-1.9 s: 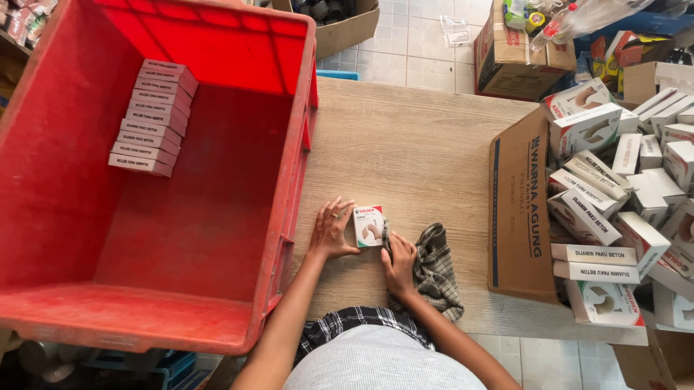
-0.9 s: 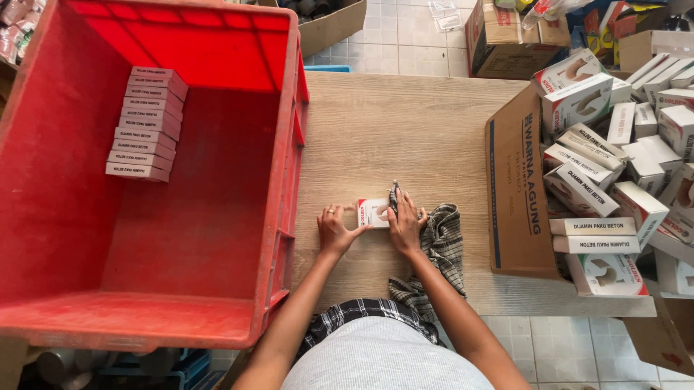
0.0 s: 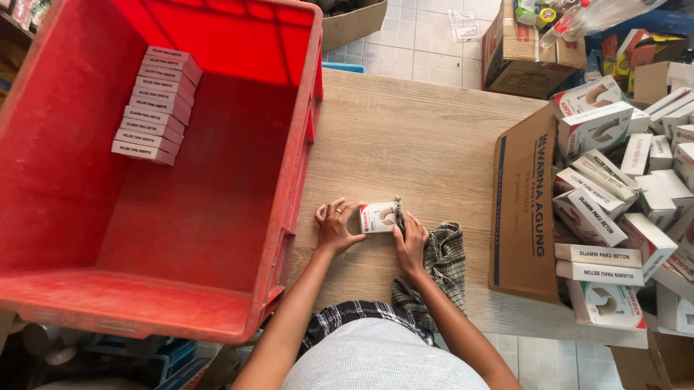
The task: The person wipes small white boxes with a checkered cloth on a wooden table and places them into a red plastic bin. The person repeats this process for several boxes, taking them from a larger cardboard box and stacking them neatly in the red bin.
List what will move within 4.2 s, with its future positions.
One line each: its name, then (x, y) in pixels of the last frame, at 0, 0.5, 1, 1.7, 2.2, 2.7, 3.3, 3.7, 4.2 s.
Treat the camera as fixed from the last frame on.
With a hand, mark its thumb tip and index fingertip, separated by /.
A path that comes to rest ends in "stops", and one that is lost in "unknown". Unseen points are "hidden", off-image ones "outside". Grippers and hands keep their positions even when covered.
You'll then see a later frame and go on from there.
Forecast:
small white product box: (377, 218) (380, 215) (376, 220) (379, 217) (380, 213) (370, 191) stops
checkered cloth: (439, 269) (430, 265) (433, 259) (428, 255) (443, 260) (435, 256) (428, 242) stops
left hand: (364, 237)/(362, 204) (361, 236)/(360, 205) (361, 237)/(361, 206) (358, 230)/(361, 208) (369, 212)/(357, 212) (368, 212)/(348, 184) (365, 220)/(351, 188) (364, 221)/(351, 189) (364, 212)/(340, 197)
right hand: (395, 226)/(400, 212) (359, 232)/(365, 206) (365, 213)/(370, 203) (351, 250)/(354, 220) (418, 207)/(413, 199) (382, 209)/(378, 193) (361, 208)/(373, 182) (380, 202)/(398, 180) (387, 182)/(402, 166)

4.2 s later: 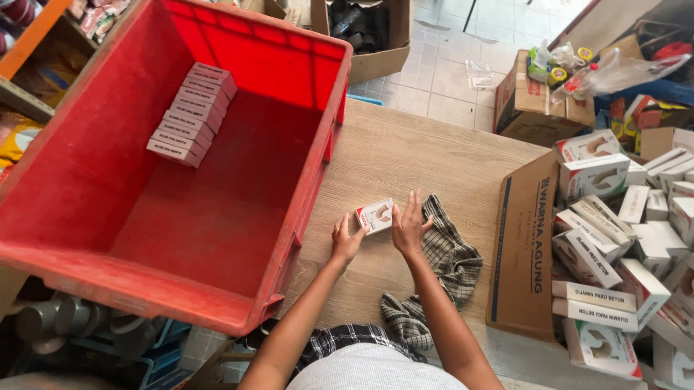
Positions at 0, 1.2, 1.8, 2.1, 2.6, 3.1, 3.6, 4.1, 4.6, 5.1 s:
small white product box: (375, 217) (273, 151) (80, 108) (124, 122) (130, 147) (157, 153) (162, 156) (159, 161) stops
left hand: (369, 231)/(348, 215) (244, 200)/(232, 147) (38, 114)/(60, 108) (81, 121)/(105, 122) (95, 145)/(127, 148) (128, 146)/(150, 145) (140, 140)/(160, 142) (151, 147)/(160, 162) (204, 143)/(197, 143) (324, 180)/(326, 173)
right hand: (394, 205)/(409, 192) (303, 188)/(331, 152) (96, 133)/(93, 84) (132, 138)/(149, 118) (145, 162)/(164, 156) (175, 164)/(177, 165) (173, 157)/(183, 159) (190, 153)/(203, 152) (193, 197)/(200, 180) (522, 288)/(512, 276)

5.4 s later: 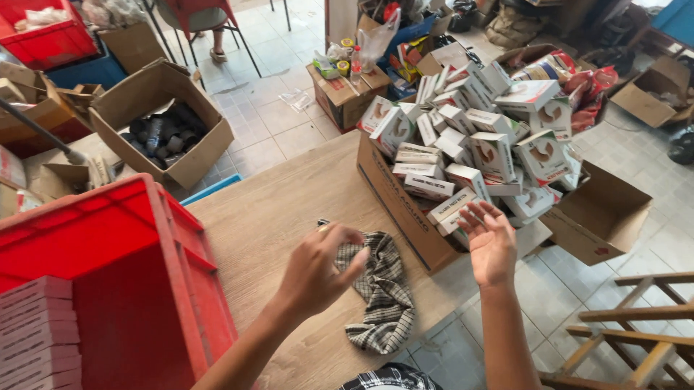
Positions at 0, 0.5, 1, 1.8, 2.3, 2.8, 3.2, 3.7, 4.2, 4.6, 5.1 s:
small white product box: (491, 156) (491, 156) (498, 155) (504, 139) (412, 158) (283, 235) (277, 275) (286, 281) stops
checkered cloth: (377, 290) (377, 290) (377, 290) (377, 290) (377, 290) (377, 290) (377, 290) (377, 290) (357, 280) (351, 281) (347, 280)
left hand: (368, 257)/(362, 245) (492, 168)/(486, 154) (492, 150)/(493, 131) (500, 160)/(492, 125) (419, 223)/(392, 182) (306, 295)/(270, 277) (293, 306)/(267, 300) (298, 300)/(267, 295) (296, 311)/(266, 267) (297, 311)/(272, 272) (297, 310)/(270, 272)
right hand: (487, 216)/(481, 204) (531, 191)/(510, 187) (546, 180)/(525, 179) (540, 183)/(535, 162) (455, 160)/(450, 143) (296, 214)/(287, 205) (287, 256)/(280, 252) (306, 250)/(304, 237) (294, 260)/(287, 256) (290, 298)/(279, 287) (283, 292)/(275, 275)

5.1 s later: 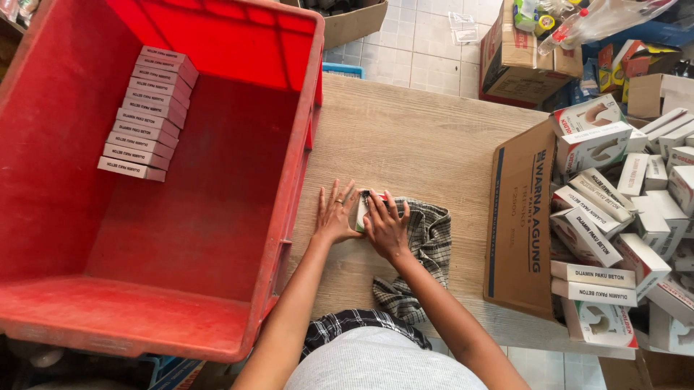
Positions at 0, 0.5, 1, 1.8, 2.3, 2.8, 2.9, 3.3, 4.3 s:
right hand: (365, 217)/(367, 198) (353, 223)/(365, 198) (354, 239)/(364, 210) (364, 222)/(371, 199) (365, 244)/(370, 218) (380, 256)/(381, 227) (380, 244)/(383, 218) (360, 230)/(369, 205) (375, 223)/(393, 202)

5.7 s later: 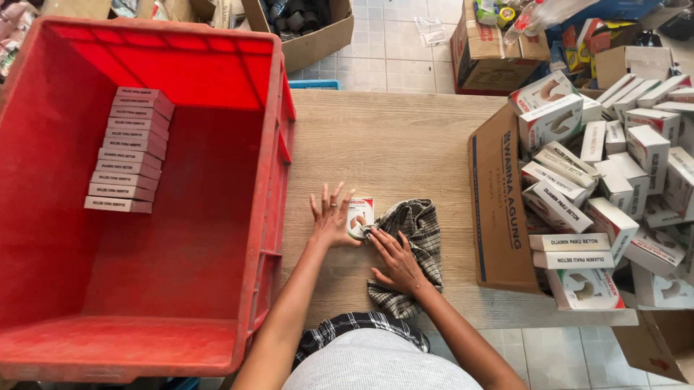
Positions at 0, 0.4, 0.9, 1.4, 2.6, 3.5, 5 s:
small white product box: (359, 218) (371, 212) (356, 213) (347, 214) (350, 214) (351, 214) (345, 220)
checkered cloth: (414, 249) (416, 248) (409, 244) (400, 243) stops
left hand: (357, 246)/(353, 191) (368, 238)/(373, 196) (356, 236)/(355, 191) (349, 242)/(342, 196) (353, 243)/(342, 196) (353, 241)/(343, 196) (344, 250)/(332, 201)
right hand: (373, 270)/(369, 236) (373, 264)/(374, 232) (352, 232)/(351, 204) (345, 236)/(338, 213) (348, 223)/(343, 199) (350, 223)/(347, 198) (343, 257)/(338, 230)

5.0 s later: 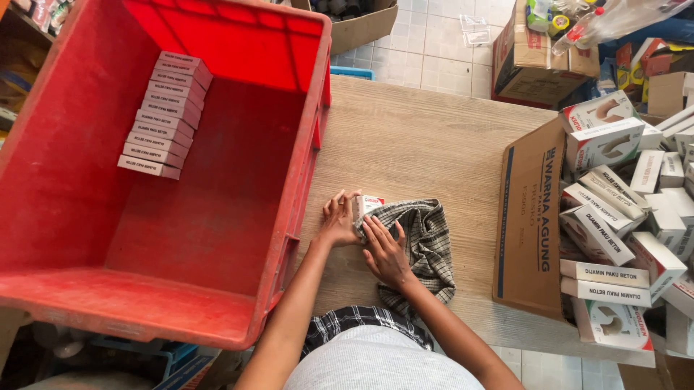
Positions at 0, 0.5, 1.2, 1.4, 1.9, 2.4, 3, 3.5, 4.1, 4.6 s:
checkered cloth: (422, 247) (419, 247) (416, 246) (420, 244) (418, 245) (417, 244) (419, 244) (421, 246) (417, 248) (441, 250)
left hand: (363, 243)/(359, 193) (355, 246)/(354, 199) (351, 236)/(353, 197) (357, 244)/(355, 198) stops
right hand: (364, 251)/(363, 223) (348, 244)/(349, 220) (343, 235)/(348, 215) (362, 222)/(368, 202) (360, 254)/(357, 233) (373, 260)/(362, 240) (350, 210)/(350, 195) (356, 191)/(363, 197) (362, 264)/(357, 242) (410, 235)/(405, 224)

